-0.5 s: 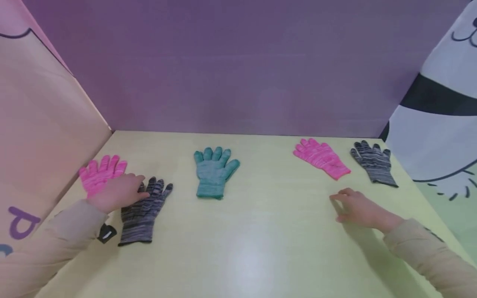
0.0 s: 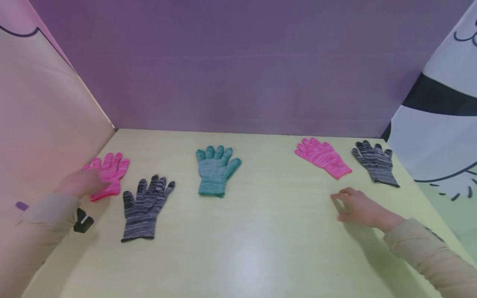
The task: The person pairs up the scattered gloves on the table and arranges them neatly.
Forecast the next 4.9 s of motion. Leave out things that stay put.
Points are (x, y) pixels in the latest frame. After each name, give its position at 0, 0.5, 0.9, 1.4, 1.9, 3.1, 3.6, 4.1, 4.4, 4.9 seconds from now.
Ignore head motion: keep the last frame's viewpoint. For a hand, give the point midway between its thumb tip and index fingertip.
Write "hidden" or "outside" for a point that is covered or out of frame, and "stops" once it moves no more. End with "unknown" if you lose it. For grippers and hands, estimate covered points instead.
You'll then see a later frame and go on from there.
pink knit glove: (108, 176) (108, 176) (108, 176) (108, 175) (108, 176) hidden hidden (126, 154) (139, 145) (161, 140)

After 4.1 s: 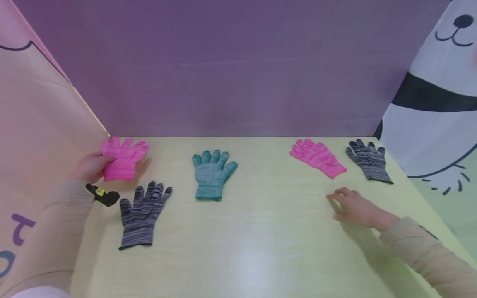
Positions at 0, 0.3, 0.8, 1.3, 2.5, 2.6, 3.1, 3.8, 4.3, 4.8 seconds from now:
pink knit glove: (122, 160) (135, 151) (157, 145) (199, 146) (261, 172) (263, 175) (264, 177) stops
left hand: (118, 153) (131, 144) (153, 135) (195, 136) (255, 161) (255, 163) (256, 169) (253, 171) (264, 185) unknown

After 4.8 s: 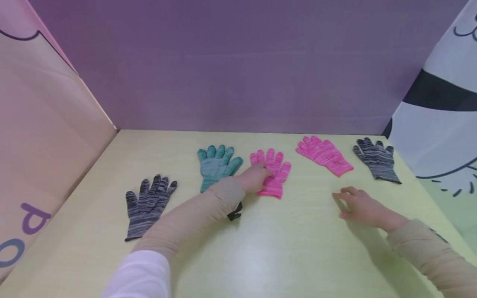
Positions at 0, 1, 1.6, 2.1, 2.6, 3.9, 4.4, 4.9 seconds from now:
pink knit glove: (325, 155) (325, 155) (323, 154) (321, 153) (321, 153) (321, 150) (325, 140) (332, 130)
right hand: (337, 206) (337, 171) (332, 169) (331, 168) (333, 169) (336, 161) (341, 143) (349, 129)

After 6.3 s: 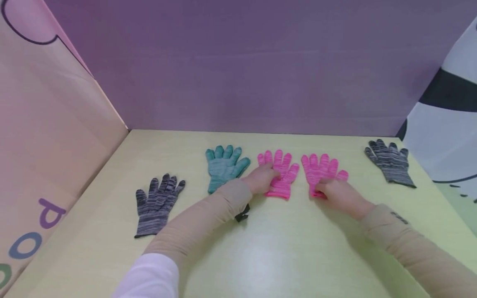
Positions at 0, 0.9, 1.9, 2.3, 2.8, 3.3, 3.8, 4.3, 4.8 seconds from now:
left hand: (279, 178) (278, 180) (280, 179) (283, 168) (303, 174) (318, 177) (321, 178) (317, 171) (310, 173)
right hand: (319, 196) (319, 200) (319, 198) (325, 187) (351, 177) (346, 178) (340, 178) (336, 180) (335, 177)

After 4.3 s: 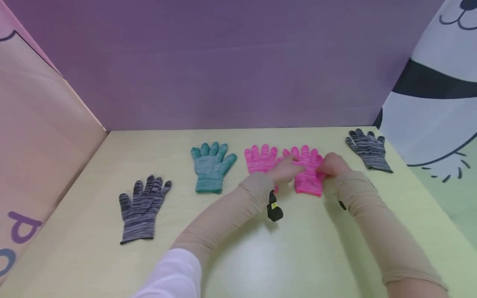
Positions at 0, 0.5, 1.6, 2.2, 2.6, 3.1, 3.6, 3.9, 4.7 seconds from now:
pink knit glove: (307, 171) (308, 172) (309, 172) (311, 173) (310, 173) (305, 162) (288, 150) (274, 153) (265, 167)
left hand: (303, 163) (297, 166) (300, 171) (298, 174) (298, 173) (294, 163) (277, 152) (265, 154) (256, 165)
right hand: (321, 171) (320, 169) (318, 168) (318, 171) (319, 170) (313, 159) (297, 149) (284, 151) (274, 163)

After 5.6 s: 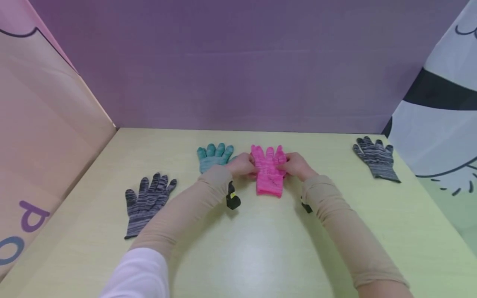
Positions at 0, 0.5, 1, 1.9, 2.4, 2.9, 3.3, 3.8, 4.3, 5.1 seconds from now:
left hand: (259, 170) (259, 170) (260, 173) (258, 173) (256, 169) (251, 150) stops
right hand: (279, 166) (280, 167) (283, 165) (270, 183) (273, 188) stops

